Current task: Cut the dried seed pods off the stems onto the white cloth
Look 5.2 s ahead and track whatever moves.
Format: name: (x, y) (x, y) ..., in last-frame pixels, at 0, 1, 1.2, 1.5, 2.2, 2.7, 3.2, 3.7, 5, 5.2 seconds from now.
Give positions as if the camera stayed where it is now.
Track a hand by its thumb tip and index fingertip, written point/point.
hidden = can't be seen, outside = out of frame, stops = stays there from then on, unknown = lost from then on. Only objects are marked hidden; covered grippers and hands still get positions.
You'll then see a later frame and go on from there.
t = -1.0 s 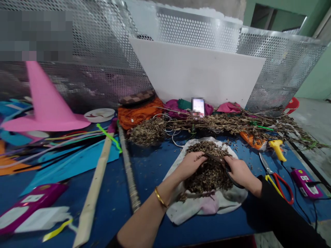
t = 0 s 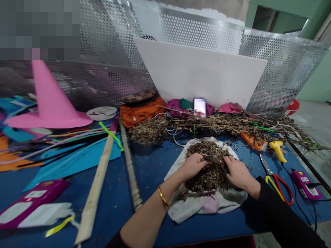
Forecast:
left hand: (211, 160)/(207, 167) (210, 158)/(212, 158) (209, 158)/(211, 159) (209, 158)/(208, 163) (210, 160)/(206, 168) (210, 161)/(206, 168) (208, 157)/(209, 160) (210, 162)/(211, 165) (212, 163)/(212, 169) (212, 163)/(211, 169)

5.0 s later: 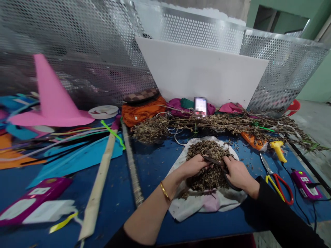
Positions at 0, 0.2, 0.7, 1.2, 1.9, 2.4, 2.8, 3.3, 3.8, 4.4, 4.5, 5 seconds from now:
left hand: (213, 163)/(212, 168) (213, 162)/(212, 168) (210, 156)/(209, 159) (212, 164)/(214, 163) (211, 158)/(214, 160) (213, 159)/(215, 163) (213, 160)/(215, 163) (211, 160)/(212, 164) (211, 159)/(211, 163) (212, 161)/(215, 162) stops

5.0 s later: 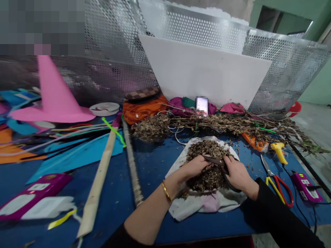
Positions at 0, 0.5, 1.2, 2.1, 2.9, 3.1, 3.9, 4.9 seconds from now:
left hand: (213, 163)/(216, 165) (215, 161)/(216, 165) (210, 157)/(213, 153) (212, 158)/(214, 164) (213, 159)/(213, 167) (214, 160)/(216, 166) (212, 161)/(215, 159) (213, 159)/(210, 166)

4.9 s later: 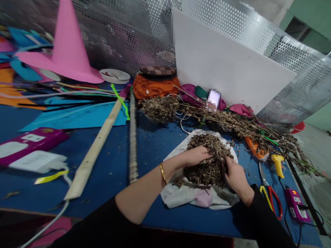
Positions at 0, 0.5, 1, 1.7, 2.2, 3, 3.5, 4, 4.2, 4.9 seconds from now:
left hand: (215, 156)/(210, 163) (214, 158)/(209, 162) (214, 154)/(214, 155) (218, 157)/(212, 163) (217, 157)/(206, 161) (216, 158)/(213, 161) unknown

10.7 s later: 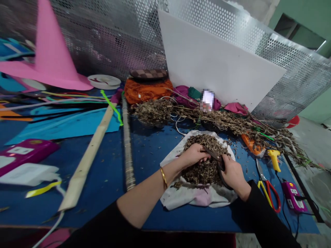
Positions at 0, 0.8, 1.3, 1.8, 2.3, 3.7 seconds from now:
dark metal scissors: (219, 161) (223, 160) (237, 165) (240, 160) (253, 149) (264, 147)
left hand: (211, 156)/(210, 159) (205, 153)/(204, 156) (199, 146)/(198, 147) (205, 155)/(209, 154) (220, 143)/(222, 144) (236, 149)/(237, 149)
right hand: (222, 166)/(221, 160) (222, 169)/(223, 157) (230, 171)/(226, 161) (238, 168)/(235, 159) (255, 154)/(244, 146) (267, 146)/(253, 140)

